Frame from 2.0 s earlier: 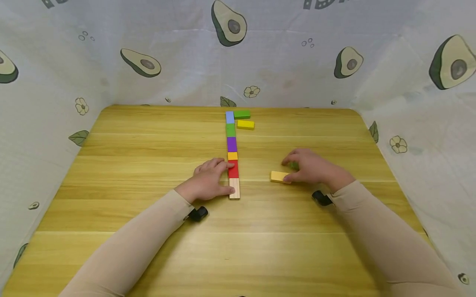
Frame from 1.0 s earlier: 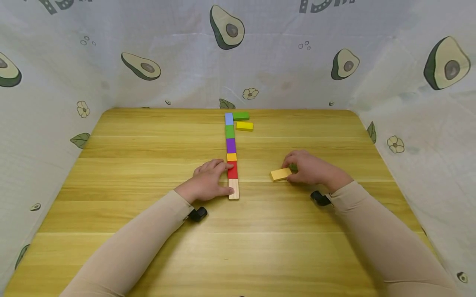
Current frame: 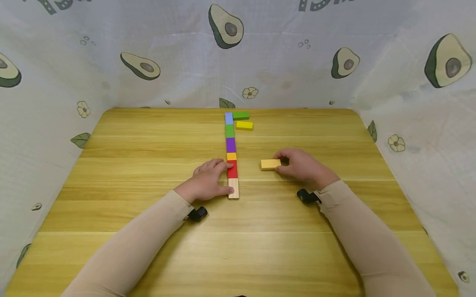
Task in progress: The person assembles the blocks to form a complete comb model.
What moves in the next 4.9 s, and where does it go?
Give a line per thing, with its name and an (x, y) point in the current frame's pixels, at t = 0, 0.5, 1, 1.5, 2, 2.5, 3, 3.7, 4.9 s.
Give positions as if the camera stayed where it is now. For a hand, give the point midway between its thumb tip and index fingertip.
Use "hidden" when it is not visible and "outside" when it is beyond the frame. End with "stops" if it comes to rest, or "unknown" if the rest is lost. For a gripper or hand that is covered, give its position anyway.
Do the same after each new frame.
pale orange wooden block: (271, 164) (272, 160) (269, 152) (261, 144) (255, 142) (254, 143) (256, 148) (258, 149) (271, 140)
right hand: (284, 167) (286, 163) (283, 155) (275, 147) (268, 145) (268, 147) (269, 151) (271, 152) (284, 142)

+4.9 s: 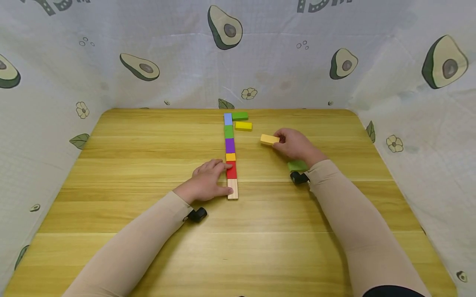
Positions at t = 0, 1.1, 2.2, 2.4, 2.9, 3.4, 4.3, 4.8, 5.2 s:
pale orange wooden block: (270, 140) (273, 137) (270, 141) (270, 141) (270, 140) (262, 138) (244, 136) stops
right hand: (283, 142) (285, 139) (282, 143) (283, 142) (283, 142) (275, 140) (257, 136) (253, 136) (256, 125)

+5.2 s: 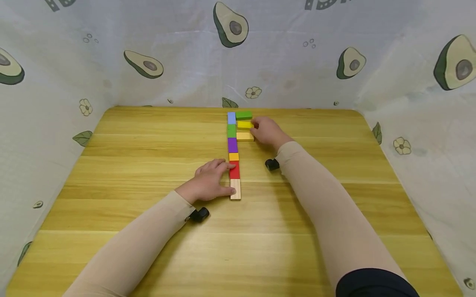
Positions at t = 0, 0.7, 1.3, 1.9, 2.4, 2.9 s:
light green wooden block: (300, 167) (300, 167) (303, 165) (262, 150) (250, 150) (247, 151)
right hand: (260, 125) (287, 129) (310, 167) (271, 150) (258, 151) (255, 153)

